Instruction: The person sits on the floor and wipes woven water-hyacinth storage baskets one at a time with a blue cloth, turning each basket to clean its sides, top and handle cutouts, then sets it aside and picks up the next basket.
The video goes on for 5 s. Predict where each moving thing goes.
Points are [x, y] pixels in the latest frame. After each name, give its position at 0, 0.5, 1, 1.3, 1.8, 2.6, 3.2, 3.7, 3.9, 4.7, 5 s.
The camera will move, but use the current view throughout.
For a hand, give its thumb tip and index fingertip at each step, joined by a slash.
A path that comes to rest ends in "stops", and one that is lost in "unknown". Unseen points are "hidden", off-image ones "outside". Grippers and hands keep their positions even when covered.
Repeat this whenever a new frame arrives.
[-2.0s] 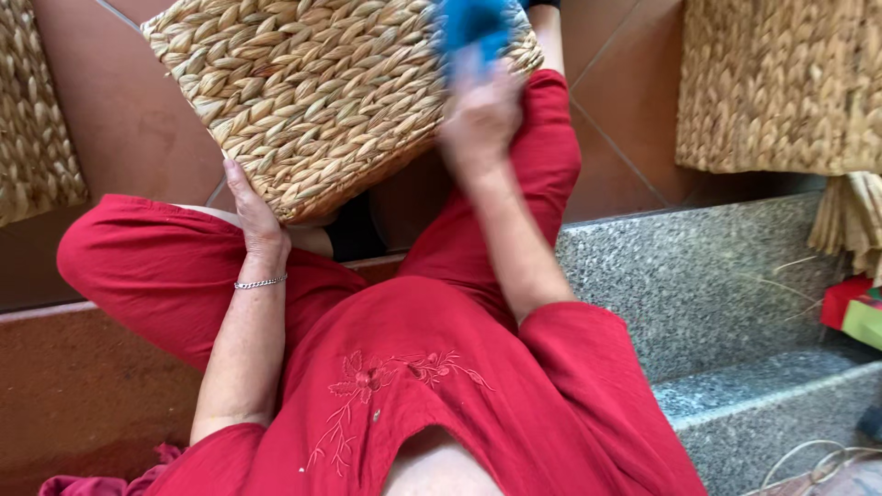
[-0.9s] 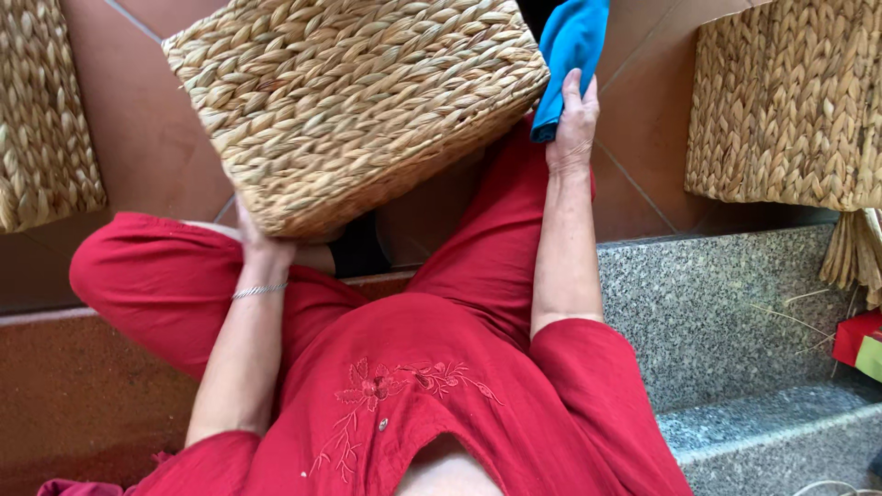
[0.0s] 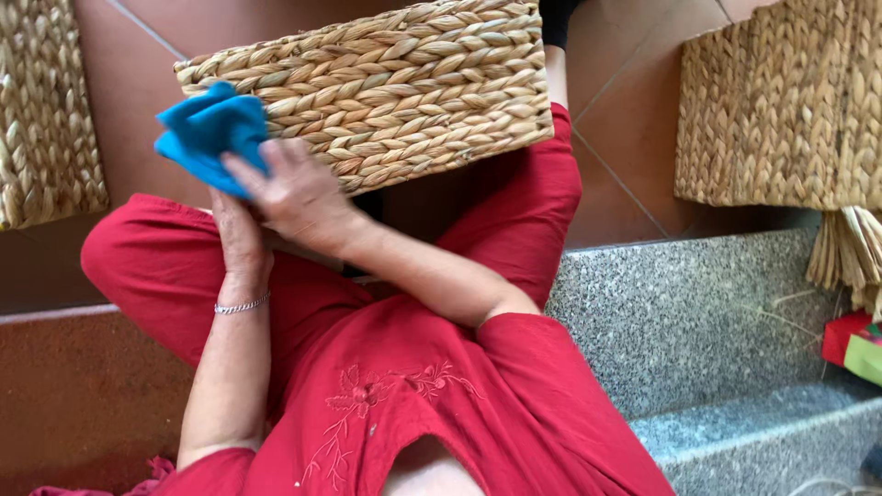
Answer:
woven water-hyacinth basket: [375, 96] [366, 101] [367, 101] [377, 100] [378, 105] [375, 111] [380, 87] [366, 94] [369, 96] [318, 100] [329, 69]
blue cloth: [214, 135] [411, 64] [552, 42] [322, 46] [544, 20] [543, 94] [389, 73] [553, 49] outside outside [310, 7]
left hand: [216, 173]/[226, 151] [217, 180]/[219, 151] [228, 170]/[224, 147] [217, 184]/[228, 151] [238, 178]/[235, 152] [241, 180]/[229, 156] [233, 155]/[227, 132] [221, 125]/[218, 111] [228, 136]/[210, 119] [198, 210]/[210, 189] [244, 211]/[258, 186]
right hand: [272, 182]/[235, 150] [399, 140]/[399, 94] [527, 95]/[549, 56] [333, 133]/[319, 101] [526, 51]/[543, 9] [522, 145]/[536, 107] [407, 131]/[387, 95] [549, 72]/[556, 50] [524, 26]/outside outside [349, 69]/[330, 48]

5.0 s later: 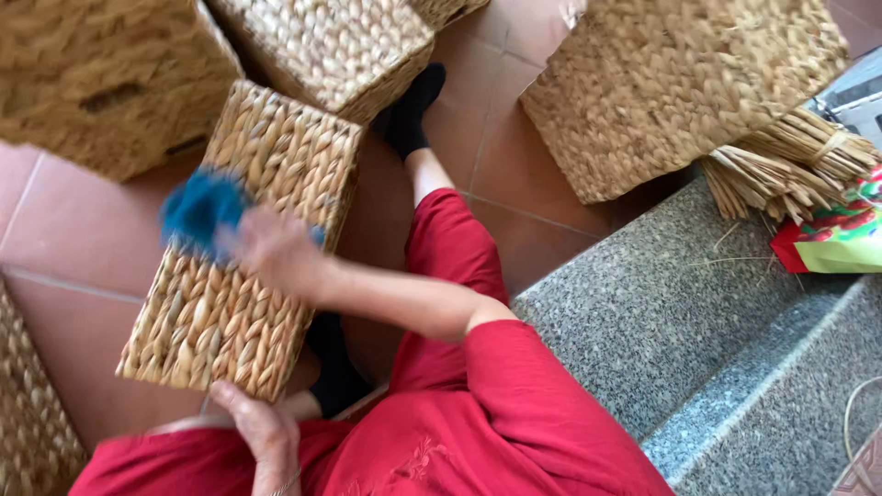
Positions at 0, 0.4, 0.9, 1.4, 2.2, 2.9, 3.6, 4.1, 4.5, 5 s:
woven water-hyacinth basket: [245, 241] [267, 242] [263, 227] [251, 229] [221, 238] [241, 231] [268, 222] [265, 251] [243, 226] [239, 222]
blue cloth: [207, 214] [265, 148] [208, 358] [245, 154] [223, 281] [229, 208] [237, 166] [319, 137] [188, 353] [259, 93]
left hand: [214, 388]/[222, 360] [229, 367]/[218, 361] [220, 356]/[217, 340] [236, 329]/[223, 321] [187, 317]/[186, 305] [180, 316]/[176, 312] [176, 346]/[196, 302] [172, 365]/[191, 324] [155, 350]/[174, 306] [171, 347]/[163, 321]
right hand: [255, 240]/[233, 233] [313, 184]/[290, 164] [275, 341]/[236, 347] [286, 193]/[262, 173] [277, 310]/[245, 301] [278, 245]/[252, 229] [299, 214]/[265, 193] [356, 148]/[324, 123] [262, 336]/[219, 338] [287, 137]/[282, 119]

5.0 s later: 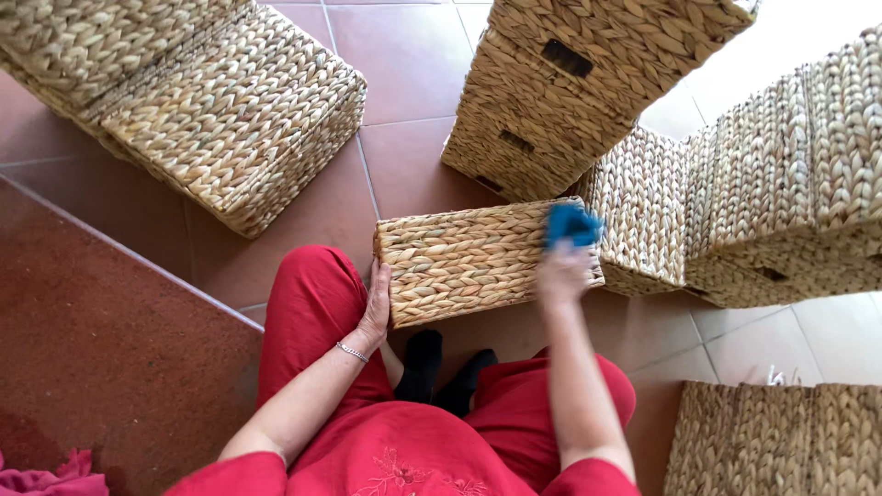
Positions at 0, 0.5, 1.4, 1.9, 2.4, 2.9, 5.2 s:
woven water-hyacinth basket: [485, 260] [485, 261] [479, 265] [480, 270] [482, 265] [485, 264] [468, 279]
blue cloth: [571, 226] [526, 234] [606, 234] [476, 261] [421, 274] [558, 224] hidden
left hand: [382, 266]/[388, 250] [385, 269]/[385, 253] [388, 273]/[392, 256] [384, 280]/[389, 263] [384, 279]/[391, 262] [387, 272]/[390, 256] [369, 288]/[370, 277]
right hand: [553, 255]/[563, 246] [540, 271]/[526, 244] [582, 257]/[594, 241] [495, 304]/[486, 281] [441, 320]/[434, 294] [546, 256]/[554, 241] unknown

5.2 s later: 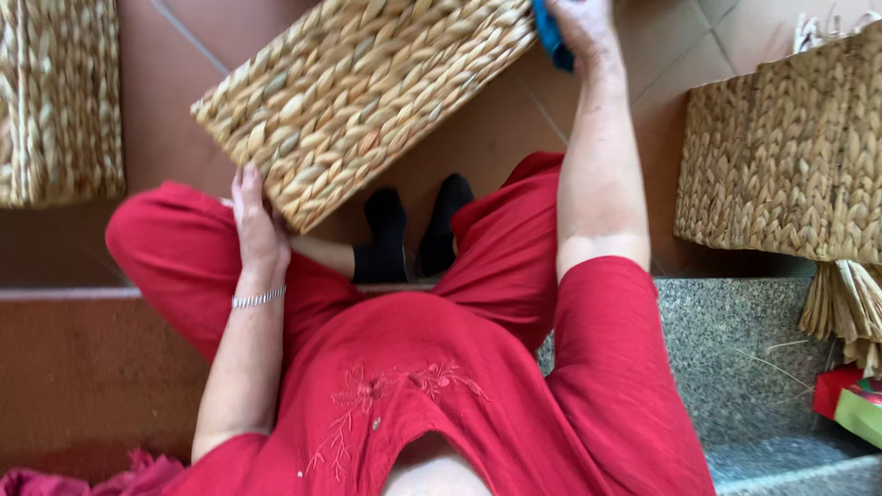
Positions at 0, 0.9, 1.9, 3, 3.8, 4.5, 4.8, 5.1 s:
woven water-hyacinth basket: [369, 90] [362, 13] outside [426, 10] [436, 2] [436, 14] [428, 36] [429, 4]
blue cloth: hidden [275, 18] outside outside [323, 27] [351, 2] outside [325, 76]
left hand: [249, 172]/[253, 153] [187, 75]/[173, 51] outside outside outside outside outside outside

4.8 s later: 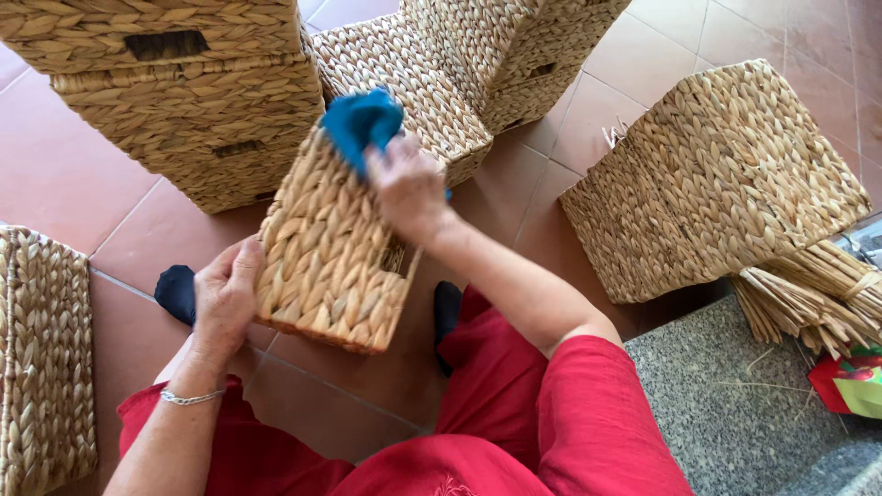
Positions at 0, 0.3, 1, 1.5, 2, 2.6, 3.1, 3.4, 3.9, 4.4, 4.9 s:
woven water-hyacinth basket: [340, 241] [335, 222] [336, 221] [332, 225] [328, 243] [334, 237] [352, 253] [337, 233] [335, 240] [350, 243] [342, 233]
blue cloth: [362, 125] [266, 297] [264, 286] [261, 301] [356, 130] [378, 126] [328, 124] [271, 260] [368, 143] [368, 115] [298, 236]
left hand: [250, 245]/[261, 238] [234, 236]/[240, 241] [234, 240]/[233, 251] [223, 241]/[222, 232] [233, 242]/[241, 242] [243, 242]/[257, 241] [259, 264]/[268, 254] [235, 246]/[250, 240] [244, 249]/[255, 245] [260, 260]/[266, 248] [255, 255]/[263, 246]
right hand: [381, 178]/[370, 160] [329, 304]/[311, 292] [337, 292]/[320, 285] [324, 316]/[307, 304] [377, 180]/[371, 172] [394, 175]/[385, 163] [365, 159]/[349, 149] [338, 274]/[325, 262] [390, 192]/[383, 178] [394, 158]/[383, 148] [359, 262]/[343, 254]

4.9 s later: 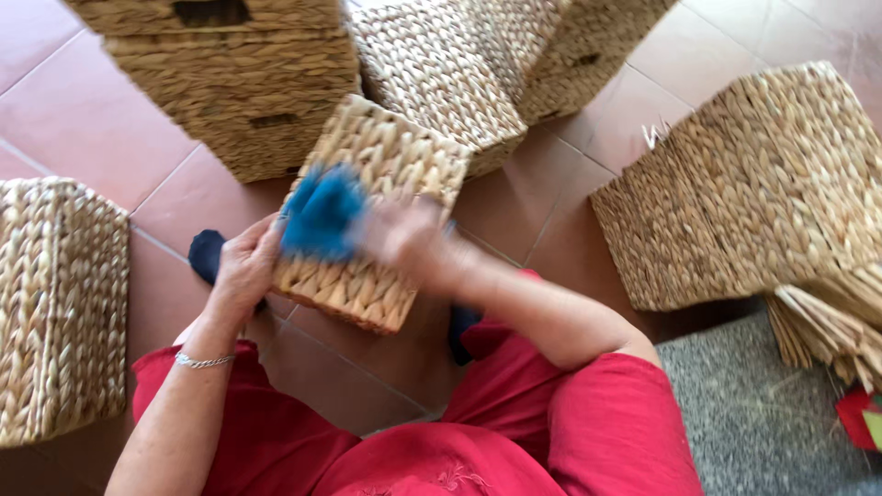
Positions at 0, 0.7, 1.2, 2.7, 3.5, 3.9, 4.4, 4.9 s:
woven water-hyacinth basket: [367, 214] [360, 234] [311, 303] [352, 282] [362, 293] [372, 297] [365, 303] [342, 328]
blue cloth: [322, 212] [355, 163] [378, 193] [466, 189] [446, 197] [289, 332] [280, 394] [424, 250]
left hand: [280, 228]/[289, 219] [269, 254]/[278, 238] [211, 333]/[219, 310] [206, 332]/[217, 320] [234, 335]/[237, 323] [225, 345]/[244, 337] [217, 352]/[232, 344] [206, 356]/[230, 346]
right hand: [380, 244]/[365, 234] [406, 209]/[379, 194] [398, 210]/[393, 202] [458, 199]/[468, 184] [437, 216]/[431, 202] [354, 327]/[334, 316] [336, 399]/[311, 387] [415, 281]/[407, 259]

